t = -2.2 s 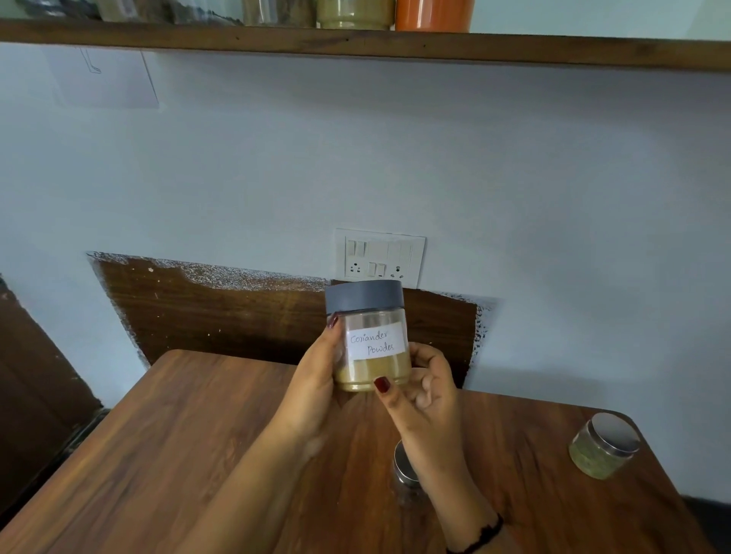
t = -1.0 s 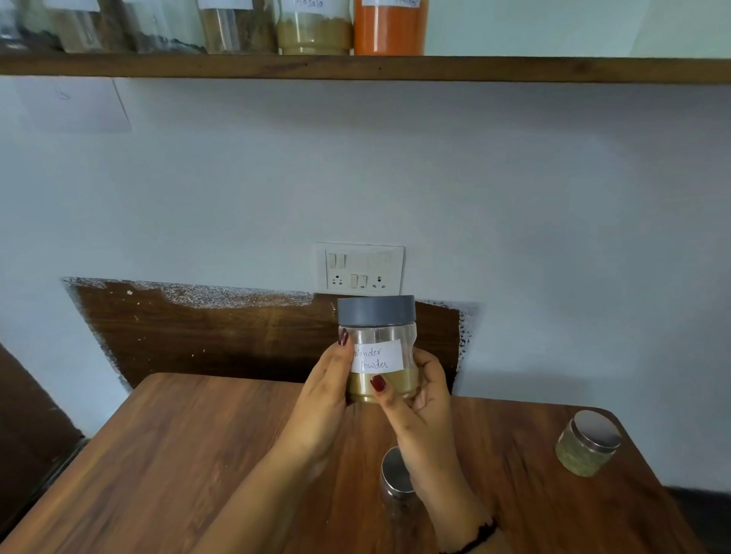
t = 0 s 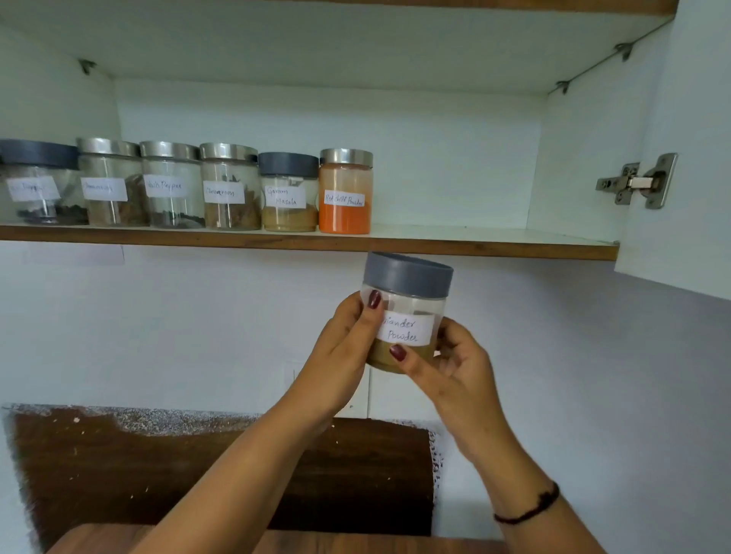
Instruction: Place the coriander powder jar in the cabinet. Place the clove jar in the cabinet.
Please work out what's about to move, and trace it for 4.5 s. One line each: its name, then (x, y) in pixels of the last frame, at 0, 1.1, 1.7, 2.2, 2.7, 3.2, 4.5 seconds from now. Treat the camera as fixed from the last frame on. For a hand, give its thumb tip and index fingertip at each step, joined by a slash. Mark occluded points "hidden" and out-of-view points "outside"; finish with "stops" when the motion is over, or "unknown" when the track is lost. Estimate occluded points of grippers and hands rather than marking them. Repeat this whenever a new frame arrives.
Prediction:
coriander powder jar with grey lid: (403, 313) (408, 197) (401, 197) (401, 196) (401, 196) (399, 199) hidden
left hand: (376, 303)/(394, 300) (385, 227)/(377, 210) (378, 226)/(375, 222) (373, 229)/(372, 234) (373, 229)/(377, 227) (361, 237)/(370, 226) (315, 535)/(327, 512)
right hand: (394, 354)/(411, 315) (403, 220)/(437, 212) (402, 215)/(426, 212) (398, 213)/(427, 211) (402, 218)/(431, 206) (454, 210)/(447, 212) (353, 548)/(353, 547)

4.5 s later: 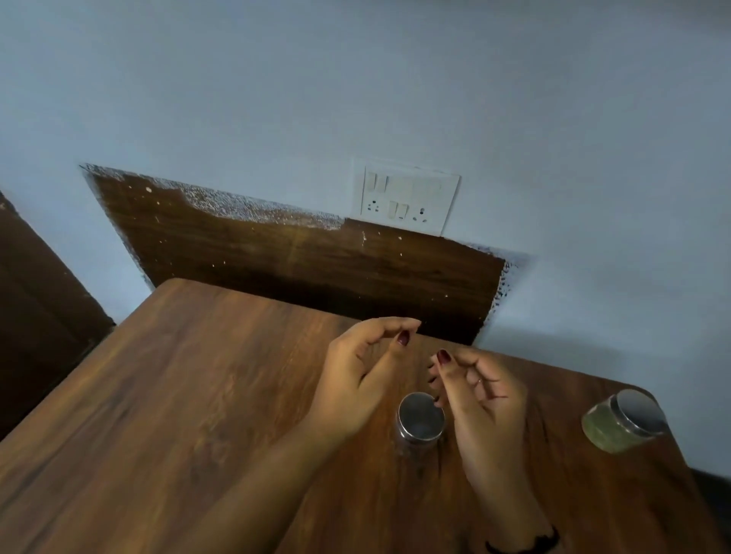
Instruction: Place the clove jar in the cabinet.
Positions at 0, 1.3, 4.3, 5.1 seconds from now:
clove jar with steel lid: (419, 426) (418, 420) (487, 344) (514, 360)
left hand: (398, 335)/(411, 316) (429, 449)/(407, 402) (481, 335)/(468, 299) (516, 332)/(500, 308)
right hand: (442, 356)/(439, 354) (440, 416)/(452, 401) unknown

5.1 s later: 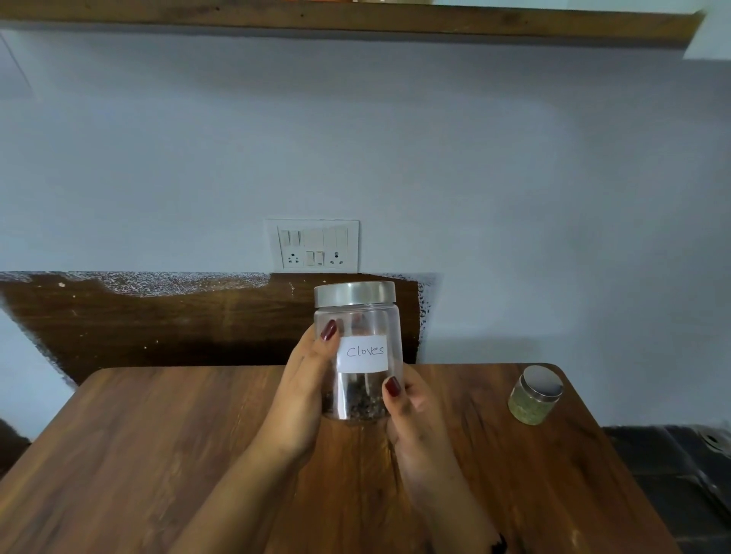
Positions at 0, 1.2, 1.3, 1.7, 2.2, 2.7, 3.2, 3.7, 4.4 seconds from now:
clove jar with steel lid: (359, 350) (389, 313) (393, 304) (418, 243) (438, 138) outside outside outside outside
left hand: (350, 329)/(370, 319) (387, 336)/(390, 307) (394, 328)/(393, 297) (417, 264)/(419, 238) (443, 192)/(408, 131) (485, 38)/outside outside outside outside
right hand: (349, 358)/(342, 331) (403, 355)/(415, 318) (402, 348)/(421, 307) (425, 300)/(444, 248) (461, 196)/(485, 132) (507, 29)/outside outside outside outside

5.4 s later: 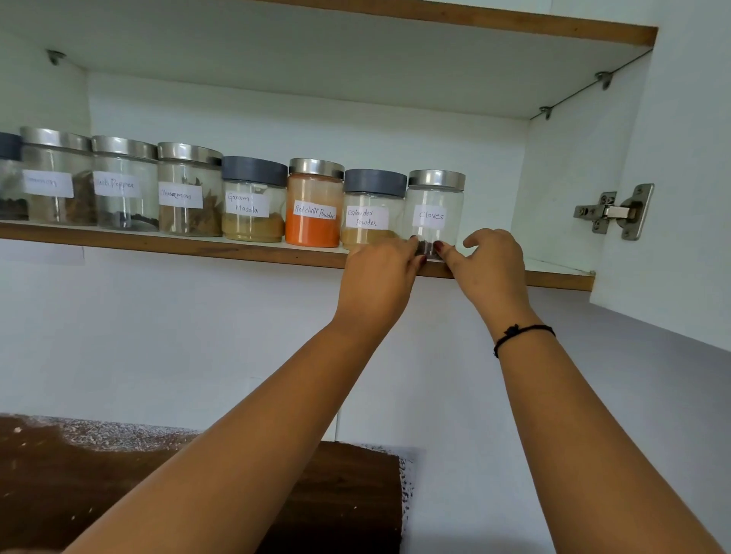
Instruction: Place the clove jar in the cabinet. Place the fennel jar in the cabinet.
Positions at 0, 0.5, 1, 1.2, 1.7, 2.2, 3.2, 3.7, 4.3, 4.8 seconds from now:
fennel jar with steel lid: outside outside outside outside outside outside outside outside outside (529, 521)
left hand: (418, 247)/(415, 236) (420, 273)/(427, 265) (431, 400)/(470, 412) (436, 461)/(471, 474) outside outside outside outside outside (515, 468)/(531, 471)
right hand: (440, 239)/(467, 240) (468, 286)/(465, 289) (505, 436)/(489, 440) (525, 502)/(505, 507) outside outside outside outside outside (539, 524)/(536, 481)

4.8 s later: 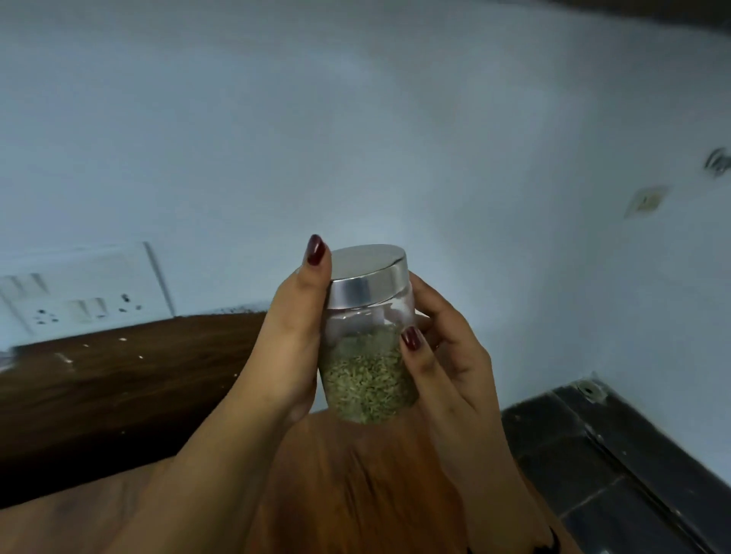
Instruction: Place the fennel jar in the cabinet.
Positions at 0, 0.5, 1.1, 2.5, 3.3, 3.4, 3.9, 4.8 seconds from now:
left hand: (344, 249)/(393, 265) outside/(286, 149) unknown
right hand: (403, 331)/(402, 278) (279, 249)/(323, 158) unknown

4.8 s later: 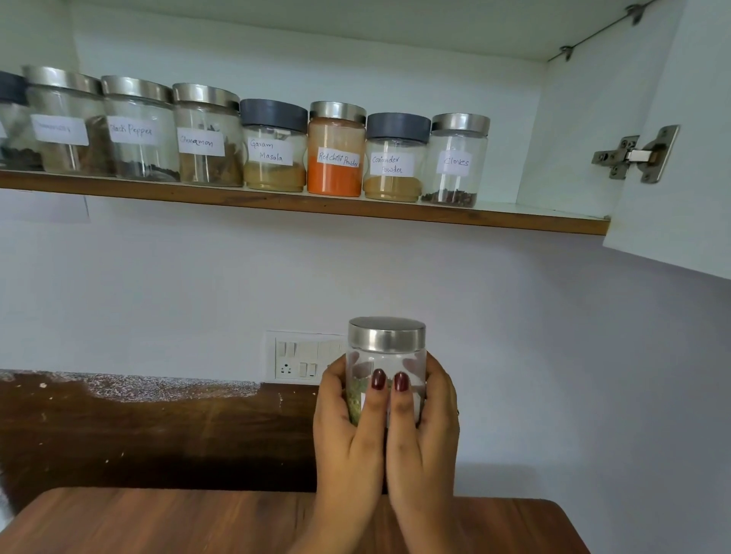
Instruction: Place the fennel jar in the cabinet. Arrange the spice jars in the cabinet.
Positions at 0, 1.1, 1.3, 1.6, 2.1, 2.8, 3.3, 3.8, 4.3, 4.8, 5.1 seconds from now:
fennel jar with steel lid: (386, 375) (396, 392) (401, 393) (412, 380) (493, 254) (528, 157) (525, 167) (519, 167) stops
left hand: (386, 379)/(375, 353) (354, 360)/(413, 365) (364, 361)/(415, 365) (370, 346)/(426, 350) (462, 220)/(521, 235) (498, 132)/(493, 127) (493, 165)/(497, 131) (499, 181)/(497, 145) (481, 172)/(494, 157) (402, 152)/(407, 164) (282, 132)/(300, 149)
right hand: (403, 377)/(411, 345) (456, 368)/(406, 366) (446, 372)/(399, 367) (461, 360)/(406, 355) (540, 241)/(505, 243) (574, 145)/(542, 148) (565, 160)/(543, 159) (552, 159)/(539, 186) (566, 166)/(553, 182) (458, 149)/(448, 170) (334, 125)/(331, 153)

